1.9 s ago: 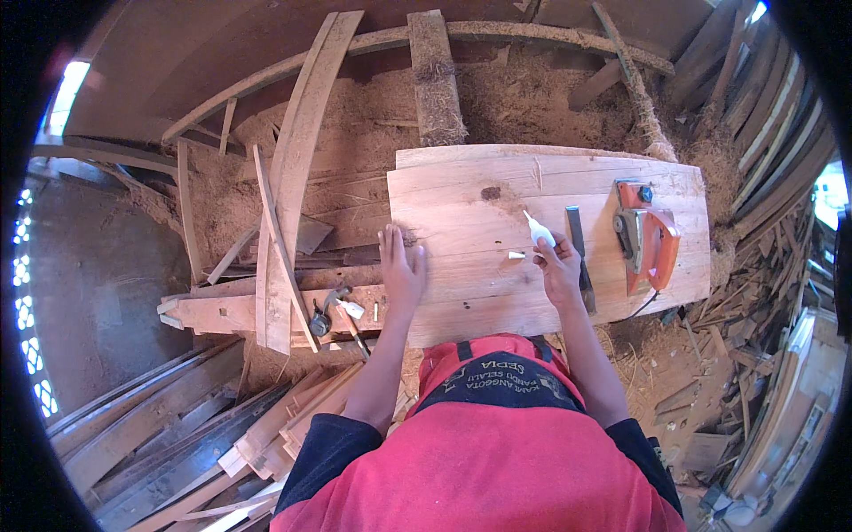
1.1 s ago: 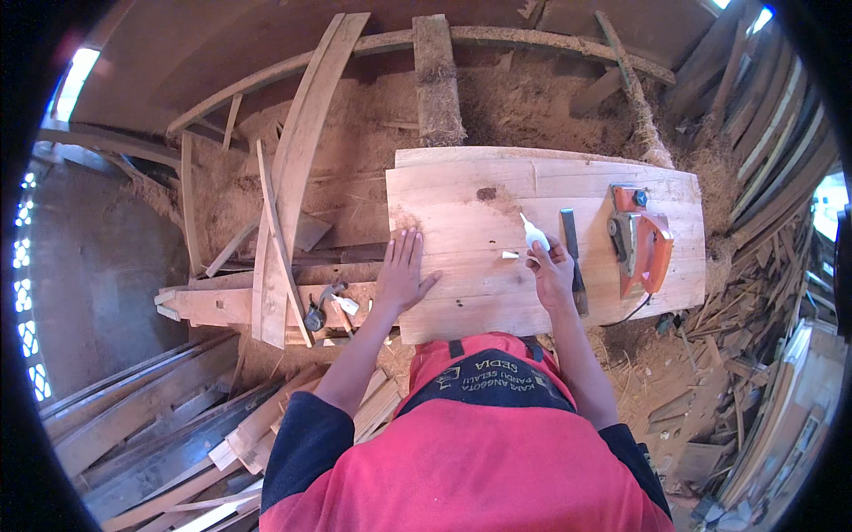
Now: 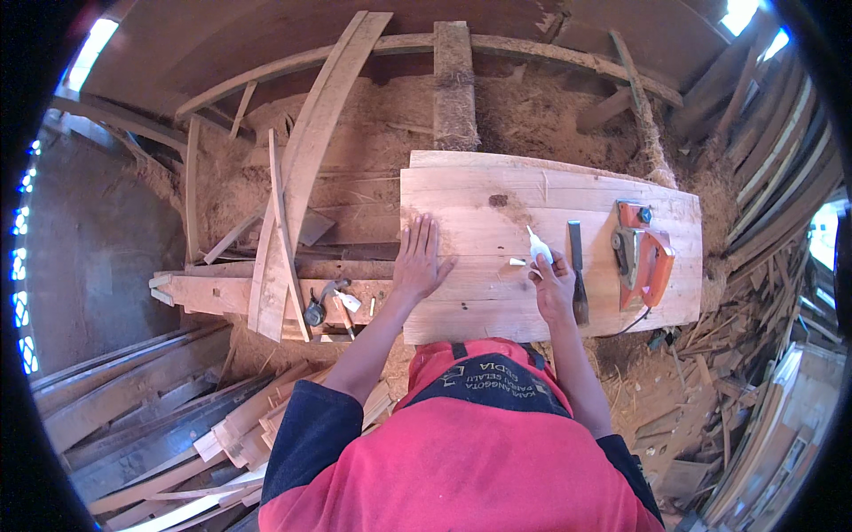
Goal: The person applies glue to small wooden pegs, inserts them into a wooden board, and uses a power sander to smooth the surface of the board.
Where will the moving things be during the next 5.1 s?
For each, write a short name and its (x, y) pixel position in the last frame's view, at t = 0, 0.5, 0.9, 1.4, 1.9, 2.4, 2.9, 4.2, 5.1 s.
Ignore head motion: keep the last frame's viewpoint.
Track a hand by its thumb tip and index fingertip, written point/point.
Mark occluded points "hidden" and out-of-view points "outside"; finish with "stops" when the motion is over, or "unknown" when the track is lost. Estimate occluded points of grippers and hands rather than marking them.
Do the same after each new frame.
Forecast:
white glue bottle: (539, 249) (532, 248) (536, 249) (524, 246) (442, 230) (440, 225) (442, 225) (434, 237) (442, 237)
left hand: (455, 258)/(430, 220) (451, 251)/(431, 208) (451, 247)/(430, 209) (372, 182)/(347, 167) (421, 275)/(404, 267) stops
right hand: (540, 255)/(542, 247) (535, 255)/(537, 247) (538, 256)/(541, 248) (524, 253)/(524, 244) (444, 234)/(449, 230) (439, 229)/(445, 226) (442, 229)/(448, 226) (437, 238)/(444, 234) (442, 241)/(447, 238)

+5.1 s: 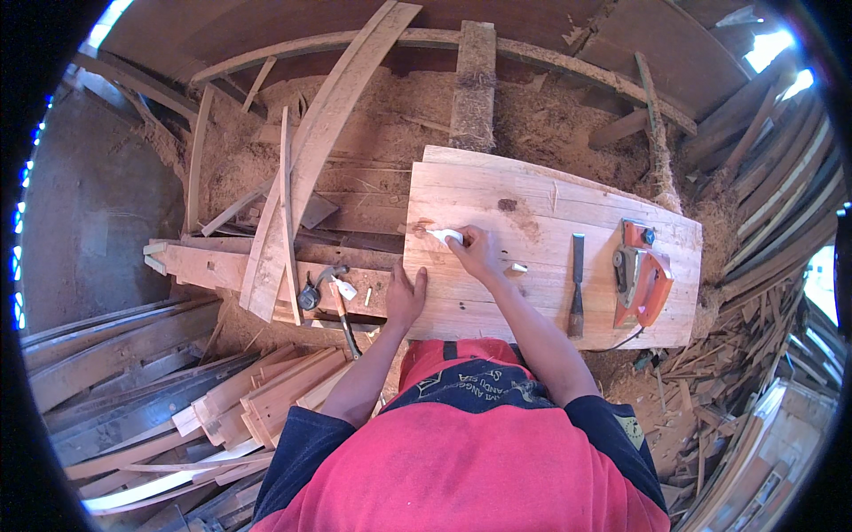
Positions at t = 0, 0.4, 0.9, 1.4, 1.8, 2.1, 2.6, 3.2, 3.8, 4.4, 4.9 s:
white glue bottle: (447, 235) (455, 238) (459, 239) (438, 236) (438, 240) (440, 241) (437, 230) (435, 228) (462, 222) (364, 271) (362, 286)
left hand: (423, 271)/(405, 259) (424, 271)/(406, 261) (423, 271)/(407, 264) (423, 270)/(405, 259) (424, 271)/(404, 258) (422, 272)/(403, 260) (421, 272)/(402, 262) (422, 272)/(403, 260) (422, 264)/(394, 246) (373, 271)/(369, 270) (370, 286)/(365, 279)
right hand: (447, 239)/(453, 236) (454, 242)/(458, 237) (461, 242)/(464, 239) (439, 240)/(445, 238) (439, 242)/(445, 239) (441, 245)/(447, 240) (440, 233)/(447, 229) (434, 230)/(442, 227) (470, 228)/(467, 221) (447, 266)/(447, 254) (480, 280)/(480, 271)

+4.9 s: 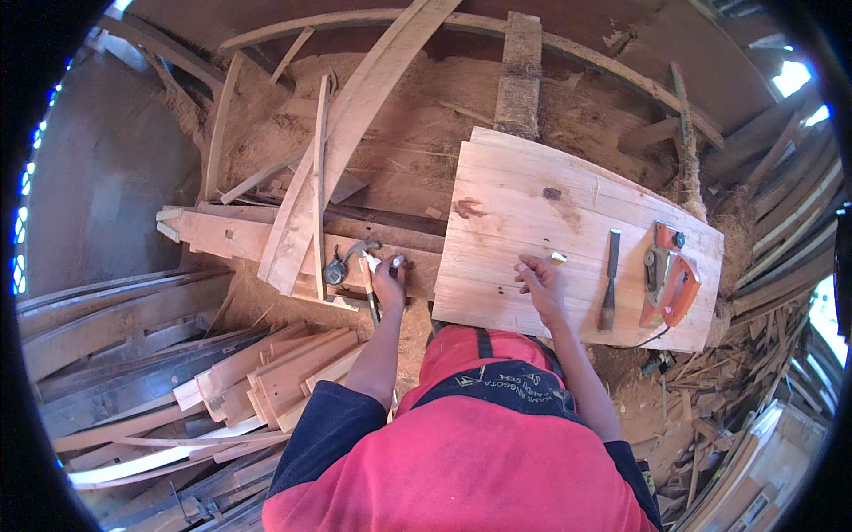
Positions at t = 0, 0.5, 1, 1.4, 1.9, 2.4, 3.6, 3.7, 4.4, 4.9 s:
metal chisel: (611, 278) (611, 278) (611, 278) (611, 278) (611, 278) (611, 278) (289, 241) (285, 250) (314, 233) (311, 240)
small white scrap piece: (558, 257) (558, 257) (558, 257) (558, 257) (558, 257) (558, 257) (558, 257) (558, 257) (558, 257) (618, 167)
left hand: (402, 264)/(397, 257) (401, 274)/(384, 259) (411, 262)/(426, 256) (403, 256)/(393, 244) (404, 270)/(396, 263) (399, 283)/(386, 278) (299, 258)/(292, 252) (295, 261)/(287, 252) (326, 234)/(313, 228) (475, 295)/(471, 277)
right hand: (521, 266)/(520, 258) (518, 267)/(517, 259) (528, 260)/(526, 254) (612, 288)/(611, 280) (614, 293)/(613, 284) (615, 297)/(626, 291) (623, 290)/(622, 285) (626, 290)/(625, 286) (570, 274)/(576, 256) (636, 224)/(651, 216)

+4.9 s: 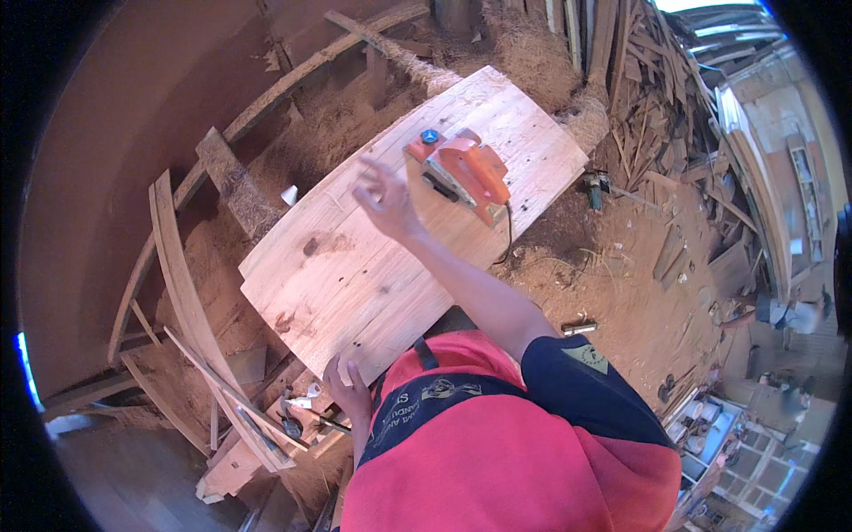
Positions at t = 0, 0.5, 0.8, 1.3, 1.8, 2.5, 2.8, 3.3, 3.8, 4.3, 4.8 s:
orange electric planer: (462, 173) (461, 166) (516, 257) (555, 384) (579, 361) (604, 333) (600, 339) (588, 337) (586, 352) (596, 343) (598, 345)
wide glued wooden board: (411, 239) (411, 239) (411, 239) (411, 239) (411, 239) (421, 219) (454, 238) (417, 205) (422, 213) (424, 202) (437, 159)
left hand: (348, 365)/(335, 357) (329, 367)/(301, 365) (335, 367)/(308, 368) (350, 371)/(321, 377) (417, 336)/(427, 337) (447, 265)/(447, 268) (431, 307)/(421, 314) (366, 214)/(343, 214) (364, 254)/(345, 233) (384, 209)/(348, 210) (393, 153)/(307, 215)
right hand: (358, 197)/(363, 172) (471, 173)/(470, 160) (536, 254)/(535, 251) (556, 378)/(557, 371) (554, 389)/(556, 382) (606, 333)/(609, 329) (597, 342)/(599, 337) (589, 331)/(593, 326) (583, 342)/(588, 338) (591, 336)/(600, 324) (594, 350)/(602, 338)

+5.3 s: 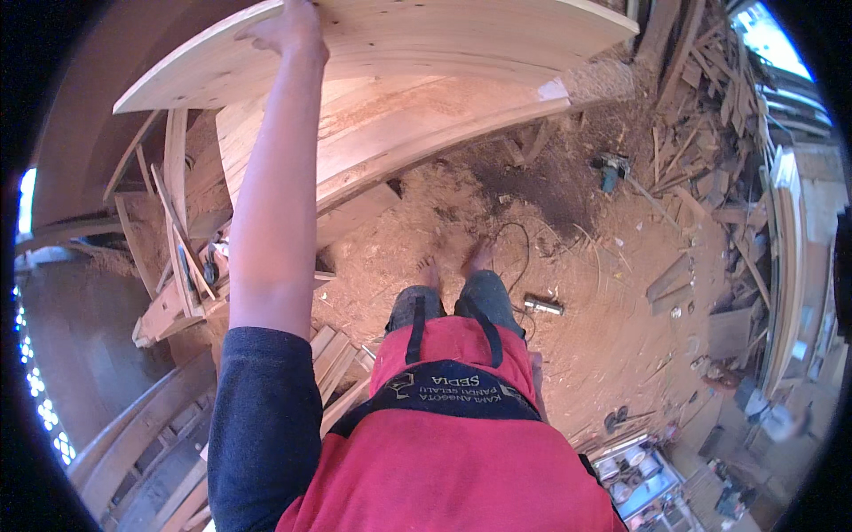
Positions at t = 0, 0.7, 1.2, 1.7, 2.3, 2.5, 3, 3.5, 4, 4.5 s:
orange electric planer: (549, 321) (564, 326) (573, 305) (578, 299) (595, 287) (629, 254) (588, 125) (582, 128) (554, 68) (529, 26)
wide glued wooden board: (379, 40) (410, 30) (369, 85) (366, 90) (367, 162) (396, 143) (398, 120) stops
left hand: outside/(260, 2) outside/(261, 7) (242, 68)/(250, 66) (244, 80)/(246, 76) (326, 222)/(335, 219) (370, 199)/(376, 201) (415, 171)/(404, 176) (417, 124)/(377, 77) unknown
right hand: (520, 354)/(528, 354) (560, 335)/(569, 323) (570, 309)/(585, 294) (571, 302)/(588, 288) (603, 282)/(606, 277) (637, 255)/(635, 258) (616, 130)/(601, 140) (601, 141)/(589, 150) (566, 74)/(557, 80) (532, 14)/(530, 35)

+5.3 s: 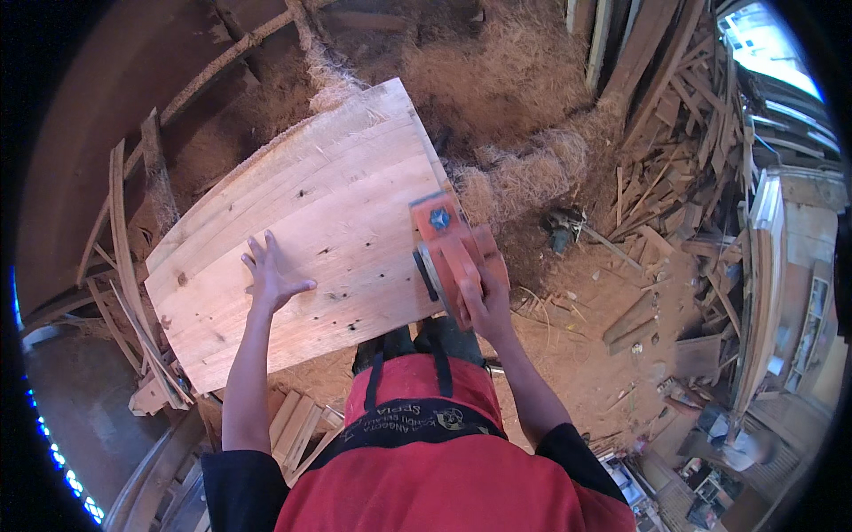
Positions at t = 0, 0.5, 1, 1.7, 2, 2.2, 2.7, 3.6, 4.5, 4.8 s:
orange electric planer: (455, 258) (414, 144) (450, 294) (410, 240) (431, 307) (406, 254) (368, 190) (392, 326) (392, 318) (408, 325)
right hand: (462, 280)/(457, 272) (410, 133)/(412, 155) (458, 323)/(453, 312) (414, 244)/(410, 239) (441, 340)/(436, 334) (413, 271)/(408, 278) (340, 214)/(357, 199) (382, 375)/(384, 354) (397, 347)/(405, 327) (420, 336)/(416, 341)

